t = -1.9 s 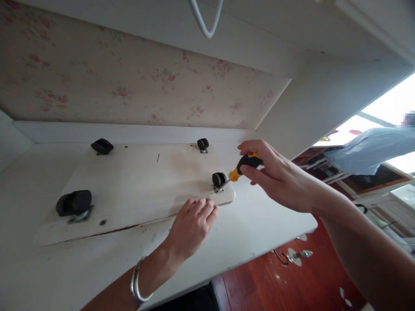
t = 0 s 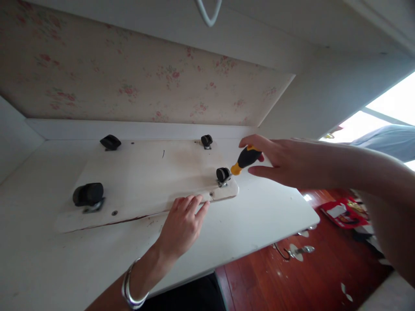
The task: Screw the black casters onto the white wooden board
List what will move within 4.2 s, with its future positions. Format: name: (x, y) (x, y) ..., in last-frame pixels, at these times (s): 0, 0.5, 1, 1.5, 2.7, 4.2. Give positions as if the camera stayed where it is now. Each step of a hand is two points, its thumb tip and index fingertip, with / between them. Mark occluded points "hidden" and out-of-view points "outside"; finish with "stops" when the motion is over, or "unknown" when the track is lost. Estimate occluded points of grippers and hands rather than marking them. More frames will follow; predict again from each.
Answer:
right hand: (244, 167)/(242, 154) (243, 161)/(254, 155) (244, 166)/(239, 157) (241, 166)/(251, 154) (242, 169)/(252, 162) (242, 173)/(239, 160)

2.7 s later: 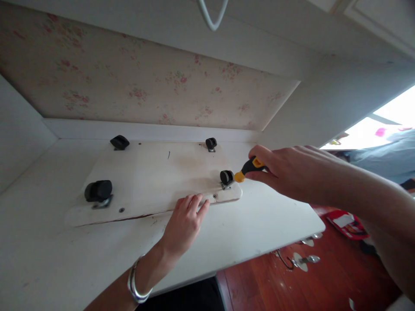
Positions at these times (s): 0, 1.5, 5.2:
yellow and black screwdriver: (244, 172) (242, 173) (207, 250)
left hand: (198, 211)/(209, 202) (200, 212)/(210, 203) (176, 199)/(177, 196)
right hand: (245, 171)/(255, 165) (246, 175)/(243, 163) (218, 280)/(207, 252)

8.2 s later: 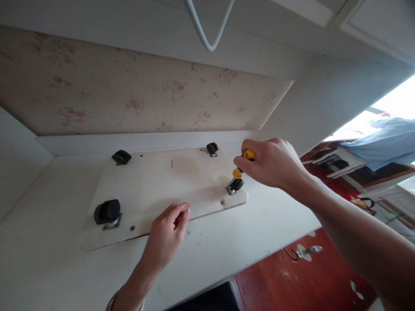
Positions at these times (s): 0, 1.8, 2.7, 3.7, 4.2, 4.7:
right hand: (240, 157)/(250, 160) (233, 167)/(237, 158) (232, 161)/(242, 156) (228, 161)/(234, 150) (235, 166)/(240, 159) (232, 174)/(248, 164)

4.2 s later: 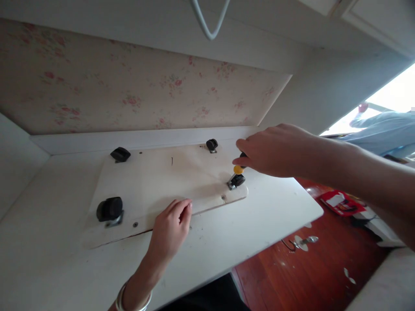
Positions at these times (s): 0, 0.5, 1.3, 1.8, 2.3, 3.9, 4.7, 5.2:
yellow and black screwdriver: (239, 167) (239, 166) (238, 166) (240, 169) (240, 167) hidden (242, 173) (252, 166)
right hand: (236, 161)/(241, 154) (234, 168)/(248, 159) (237, 166)/(247, 160) (237, 167)/(252, 160) (240, 167)/(248, 156) unknown

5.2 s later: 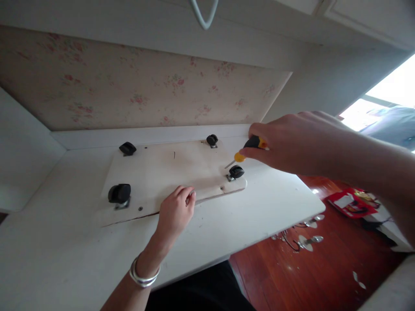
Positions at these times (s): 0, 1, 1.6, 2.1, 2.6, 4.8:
yellow and black screwdriver: (245, 152) hidden (240, 210) (233, 211) (224, 217) hidden
left hand: (193, 193)/(195, 192) (89, 229)/(94, 219) (105, 216)/(111, 212) (100, 218)/(107, 210) (65, 223)/(65, 219) (192, 195)/(183, 190)

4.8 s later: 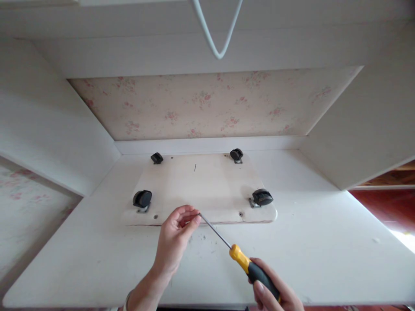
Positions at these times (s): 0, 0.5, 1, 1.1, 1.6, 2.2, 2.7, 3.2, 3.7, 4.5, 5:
yellow and black screwdriver: hidden hidden hidden (303, 263) (334, 259) (315, 230) (348, 225) (334, 200) (313, 193) (312, 185) (310, 186)
small metal screw: (199, 213) (196, 212) (237, 201) (244, 199) (265, 202) (262, 192) (278, 201) (277, 207) (271, 205) (278, 192) (283, 198)
left hand: (200, 218)/(193, 209) (198, 216)/(192, 208) (205, 222)/(202, 213) (208, 226)/(204, 219) (203, 225)/(202, 218) (204, 222)/(202, 216) (212, 229)/(211, 217) (193, 219)/(199, 213) (248, 244)/(250, 230) (267, 222)/(257, 205) (262, 226)/(257, 210)

